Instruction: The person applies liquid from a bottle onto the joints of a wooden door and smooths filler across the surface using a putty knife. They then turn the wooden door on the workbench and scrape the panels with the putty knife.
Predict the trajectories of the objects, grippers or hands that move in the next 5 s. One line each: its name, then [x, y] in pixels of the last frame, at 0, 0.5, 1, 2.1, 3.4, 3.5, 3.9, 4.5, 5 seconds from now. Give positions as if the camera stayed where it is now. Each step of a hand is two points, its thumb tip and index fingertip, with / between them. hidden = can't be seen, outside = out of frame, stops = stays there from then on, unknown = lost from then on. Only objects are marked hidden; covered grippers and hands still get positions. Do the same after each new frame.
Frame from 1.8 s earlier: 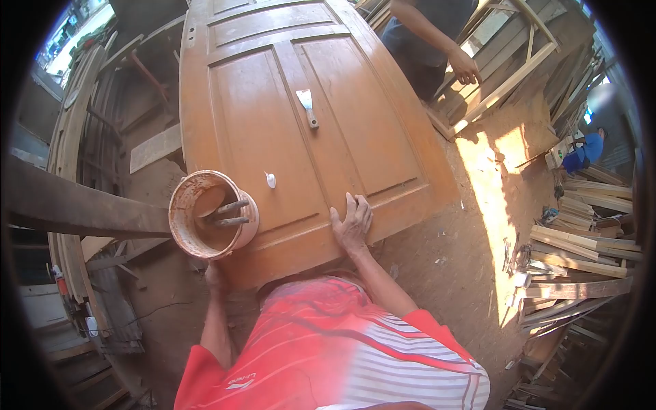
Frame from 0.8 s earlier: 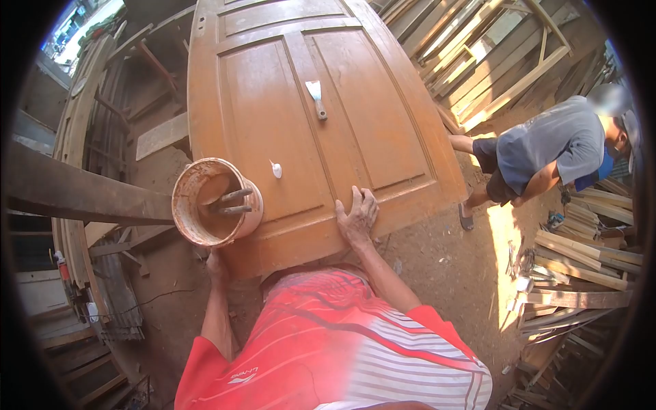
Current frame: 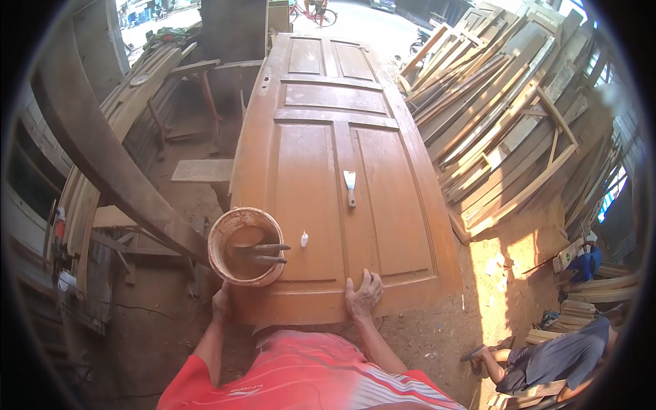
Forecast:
metal putty knife with dark handle: [351, 190] [351, 190] [351, 190] [351, 190] [351, 190] [351, 190] [351, 190] [351, 188] [389, 262]

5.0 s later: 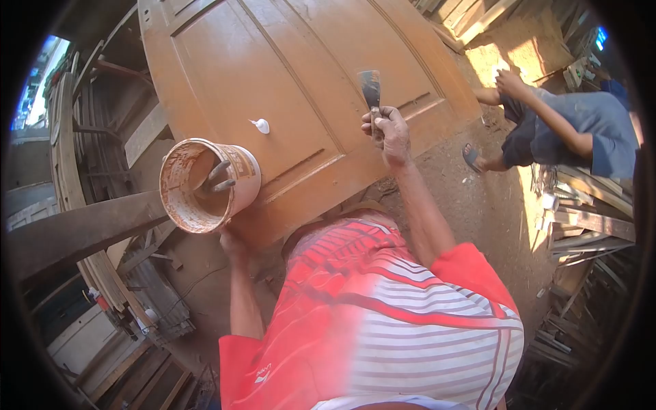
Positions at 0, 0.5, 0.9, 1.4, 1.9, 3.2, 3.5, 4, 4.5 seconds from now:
metal putty knife with dark handle: [373, 104] [404, 168] [409, 171] [415, 176] [418, 199] [400, 177] [399, 176] [407, 221] [393, 197]
right hand: [382, 114]/[374, 112] [409, 170]/[397, 181] [389, 213]/[394, 223] [419, 181]/[408, 192] [424, 197]/[408, 212] [406, 183]/[396, 184] [407, 175]/[394, 185] [399, 221]/[404, 224] [389, 202]/[391, 205]

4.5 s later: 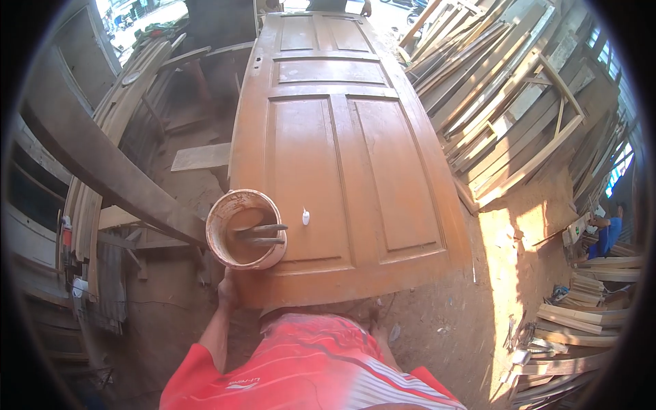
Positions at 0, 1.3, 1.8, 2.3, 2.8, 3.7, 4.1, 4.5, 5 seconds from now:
metal putty knife with dark handle: [374, 319] [443, 278] [421, 255] [417, 252] stops
right hand: [370, 321]/[369, 325] [435, 276]/[441, 277] [412, 258]/[417, 259] stops

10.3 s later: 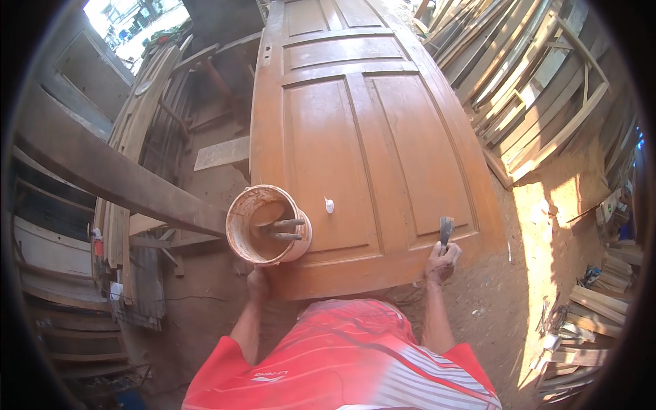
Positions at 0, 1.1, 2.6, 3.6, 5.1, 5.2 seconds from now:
metal putty knife with dark handle: [445, 236] [445, 236] [445, 236] [448, 239] [512, 300] [518, 291]
left hand: [257, 264]/[266, 267] [257, 263]/[266, 263] [255, 262]/[264, 263] [252, 256]/[258, 258] [479, 235]/[474, 215] [479, 235]/[474, 214]
right hand: [441, 243]/[447, 245] [440, 245]/[447, 246] [440, 245]/[448, 246] [443, 246]/[449, 249] [512, 305]/[512, 310] [519, 296]/[518, 302]

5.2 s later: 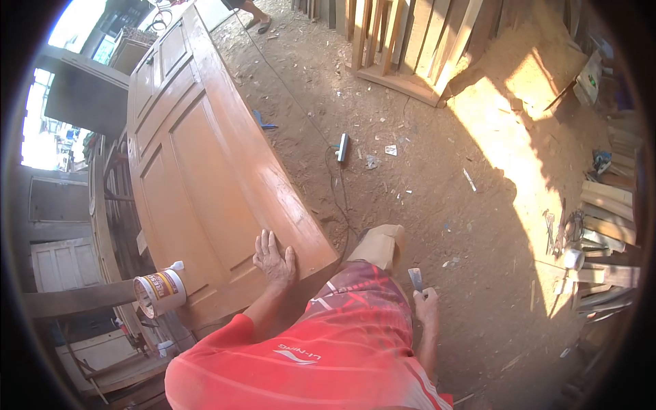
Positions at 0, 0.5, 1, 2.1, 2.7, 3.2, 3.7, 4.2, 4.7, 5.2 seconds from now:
metal putty knife with dark handle: [417, 283] [454, 196] hidden [255, 29] [215, 41] [189, 38] [185, 38] [187, 41] [188, 40] [189, 34]
left hand: [290, 250]/[269, 233] [287, 236]/[264, 223] [279, 143]/[254, 134] [243, 117]/[226, 127] [187, 110]/[185, 122] [183, 116]/[184, 124] [188, 125]/[188, 135] [188, 125]/[189, 135] [189, 125]/[189, 134] [186, 117]/[186, 128]
right hand: [416, 293]/[421, 297] [454, 203]/[458, 208] [449, 134]/[452, 141] [259, 26]/[263, 28] [218, 36]/[222, 38] [193, 30]/[199, 32] [189, 33]/[192, 36] [191, 36]/[192, 38] [191, 35]/[193, 37] [190, 27]/[196, 29]

